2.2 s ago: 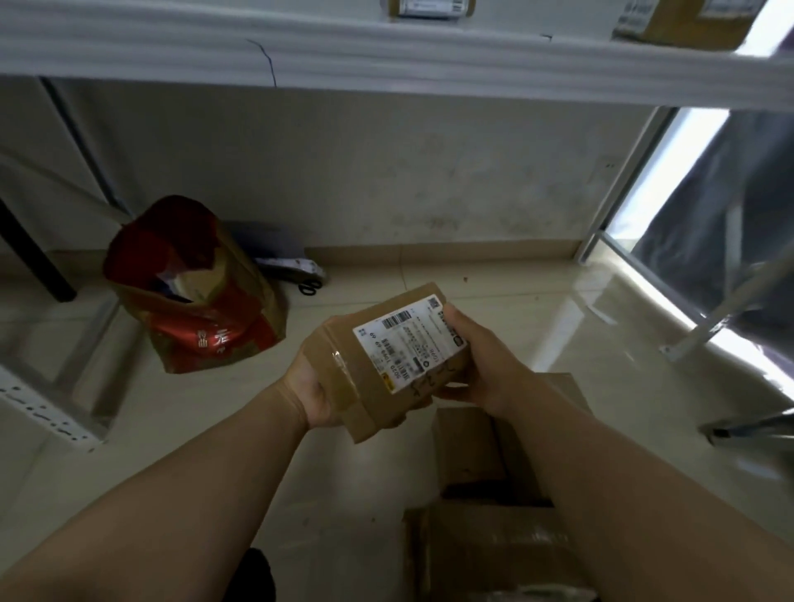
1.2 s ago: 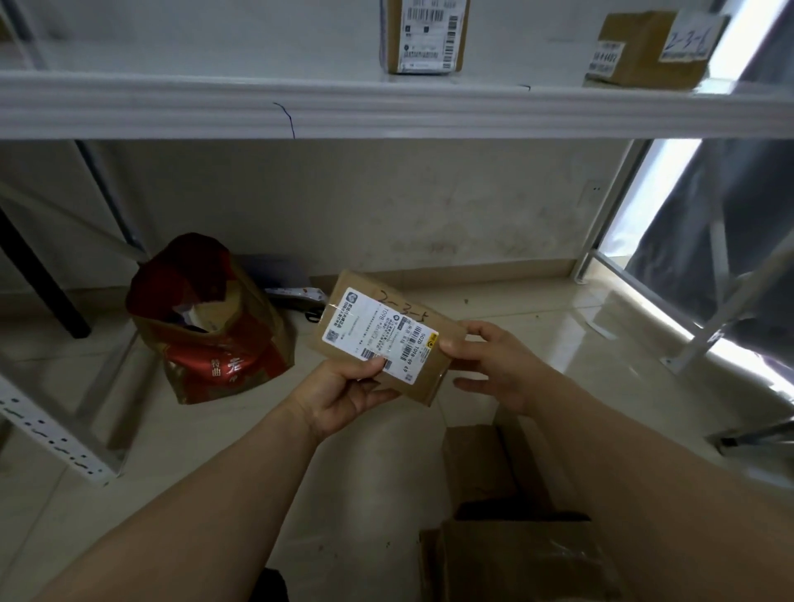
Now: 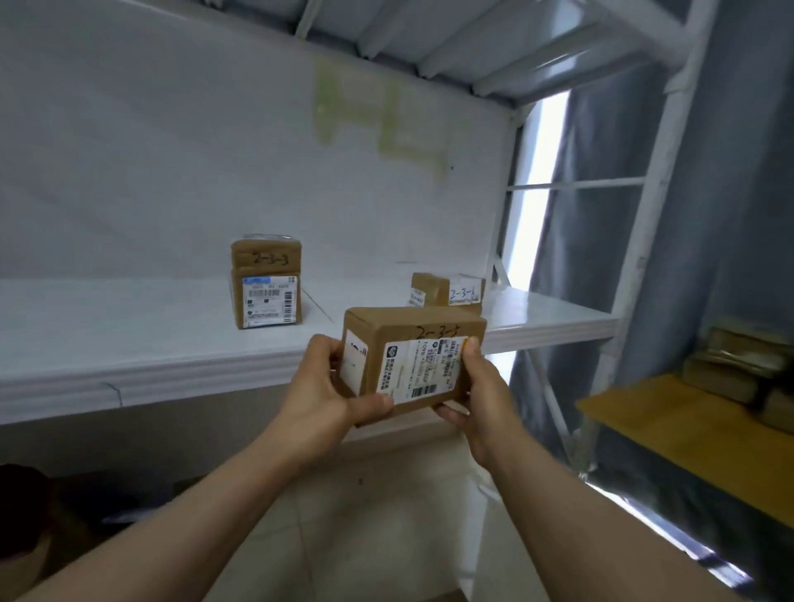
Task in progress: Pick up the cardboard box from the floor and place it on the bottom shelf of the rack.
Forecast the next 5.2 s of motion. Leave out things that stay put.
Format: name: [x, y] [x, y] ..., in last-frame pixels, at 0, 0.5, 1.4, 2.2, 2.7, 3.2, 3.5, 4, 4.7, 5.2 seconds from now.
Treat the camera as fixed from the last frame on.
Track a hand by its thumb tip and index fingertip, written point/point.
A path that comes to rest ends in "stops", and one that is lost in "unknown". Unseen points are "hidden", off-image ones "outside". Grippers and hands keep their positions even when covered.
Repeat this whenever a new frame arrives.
cardboard box marked 2-3-5: [413, 360] [439, 294] [382, 288] [380, 304] stops
cardboard box marked 2-3-4: outside outside outside outside outside outside outside outside outside [290, 592]
left hand: [389, 401]/[358, 354] [414, 321]/[379, 266] [335, 288]/[340, 255] [397, 515]/[398, 498] outside outside outside outside outside [219, 591]/[217, 591]
right hand: [469, 341]/[444, 351] [462, 303]/[469, 294] [417, 309]/[417, 295] [432, 449]/[426, 461] outside outside outside outside [325, 562]/[302, 581] [329, 580]/[316, 587]

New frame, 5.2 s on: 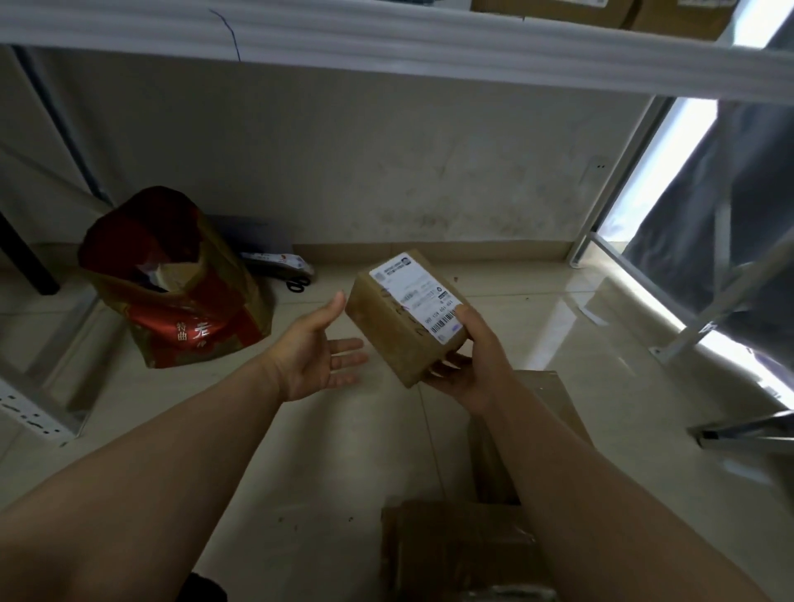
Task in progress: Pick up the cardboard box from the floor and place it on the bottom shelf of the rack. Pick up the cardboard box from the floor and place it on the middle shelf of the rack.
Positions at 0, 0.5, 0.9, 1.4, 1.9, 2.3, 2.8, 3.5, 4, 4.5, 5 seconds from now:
cardboard box marked 2-3-4: [409, 317] [411, 325] [442, 258] outside outside outside outside outside outside stops
long cardboard box marked 2-2-6: [471, 551] [471, 551] [471, 551] [471, 551] [471, 551] [471, 551] [471, 551] [471, 551] [471, 551] [471, 551] [510, 556]
left hand: [348, 295]/[341, 306] [387, 363]/[386, 302] [415, 296]/[399, 224] outside outside outside outside outside outside [466, 154]/[449, 168] [505, 581]/[503, 472]
right hand: [450, 313]/[435, 318] [433, 304]/[435, 314] [472, 235]/[472, 238] outside outside outside outside outside outside [496, 156]/[519, 192] [529, 428]/[541, 426]

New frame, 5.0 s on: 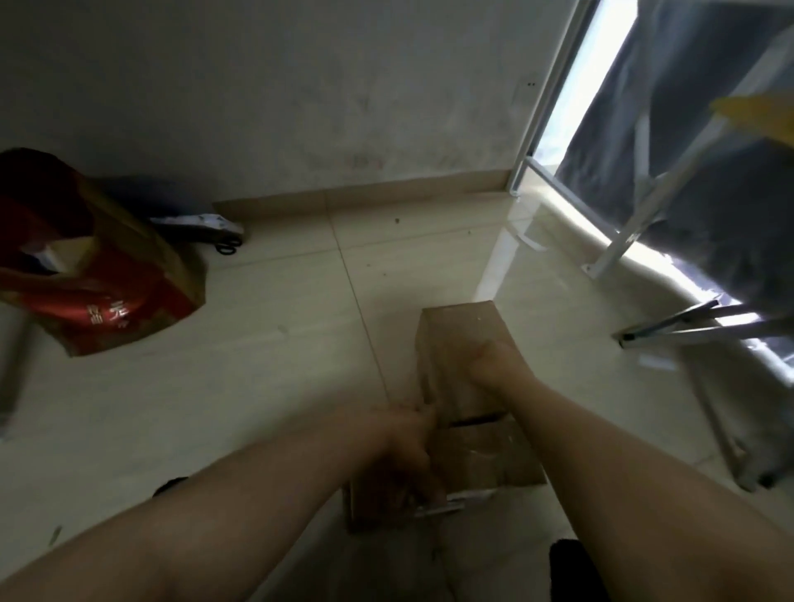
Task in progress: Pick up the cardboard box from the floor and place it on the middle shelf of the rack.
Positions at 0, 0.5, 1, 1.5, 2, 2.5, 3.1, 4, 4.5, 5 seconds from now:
long cardboard box marked 2-2-6: [447, 472] [416, 457] [246, 310] [253, 293] [312, 295] [300, 363] [318, 312] hidden hidden hidden
left hand: [441, 493]/[441, 401] [397, 456]/[418, 389] [241, 297]/[277, 303] [262, 267]/[301, 278] [231, 250]/[296, 289] [265, 272]/[298, 290] [256, 279]/[264, 265] outside unknown
right hand: [461, 358]/[475, 354] [460, 337]/[458, 345] [392, 254]/[394, 264] [377, 219]/[321, 240] [376, 237]/[403, 237] [306, 303]/[304, 258] [380, 338]/[386, 290] outside unknown

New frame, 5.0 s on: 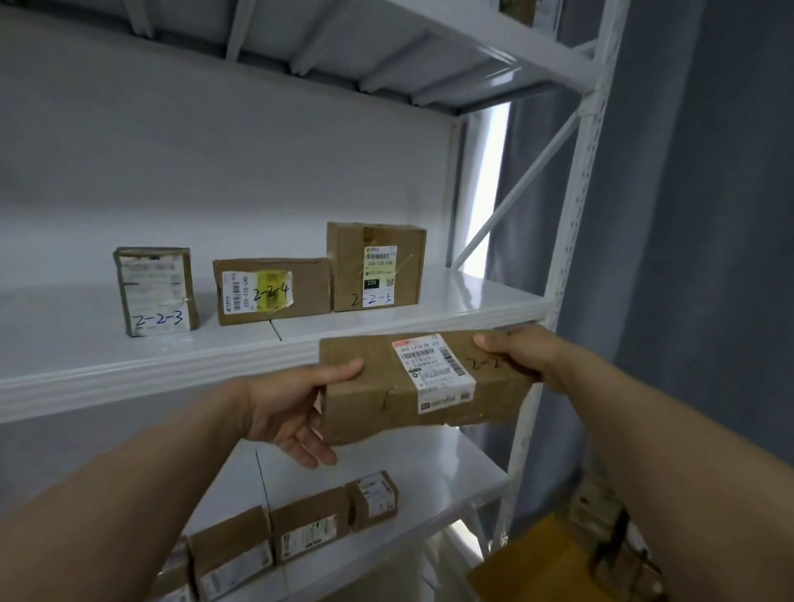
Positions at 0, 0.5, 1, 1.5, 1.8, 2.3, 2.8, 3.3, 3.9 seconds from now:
long cardboard box marked 2-2-6: [428, 381] [466, 265] [515, 263] [495, 276] [496, 274] [476, 270] [464, 272] [463, 271] [460, 286]
left hand: [366, 376]/[360, 404] [427, 287]/[386, 211] [485, 288]/[463, 237] [451, 276]/[446, 260] [452, 275]/[450, 261] [441, 293]/[448, 259] [410, 259]/[410, 224] [422, 273]/[424, 247] [425, 373]/[422, 369]
right hand: [475, 341]/[477, 346] [519, 247]/[537, 235] [546, 253]/[556, 244] [522, 279]/[520, 260] [488, 275]/[482, 259] [459, 272]/[451, 254] [451, 271]/[442, 255] [454, 272]/[445, 255] [428, 329]/[435, 347]

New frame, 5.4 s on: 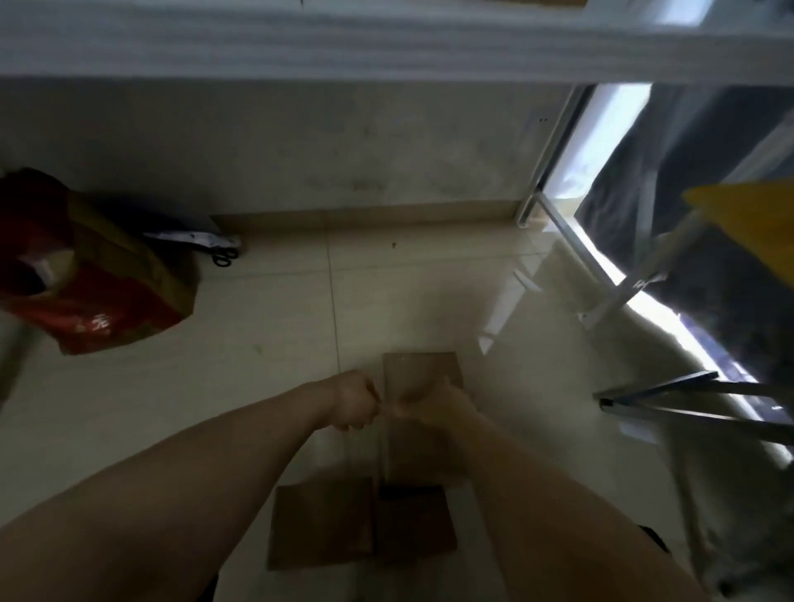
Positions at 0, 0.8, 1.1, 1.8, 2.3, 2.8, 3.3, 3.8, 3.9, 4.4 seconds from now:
large cardboard box marked 2-2-2: [424, 410] [424, 411] [407, 406] [391, 364] [351, 345] [365, 325] [363, 327] [369, 348] [369, 347] [373, 335]
left hand: [376, 407]/[378, 412] [379, 430]/[375, 430] [399, 424]/[381, 422] [375, 339]/[357, 338] [293, 331]/[325, 349] [276, 322]/[324, 353] [244, 298]/[308, 297] [327, 331]/[308, 311] [324, 332]/[313, 313] [341, 293]/[336, 296]
right hand: [389, 411]/[435, 383] [412, 401]/[472, 391] [440, 380]/[440, 389] [409, 308]/[411, 342] [432, 315]/[418, 331] [422, 296]/[431, 296] [425, 323]/[405, 354] [353, 310]/[385, 280] [358, 294]/[390, 279] [382, 257]/[398, 263]

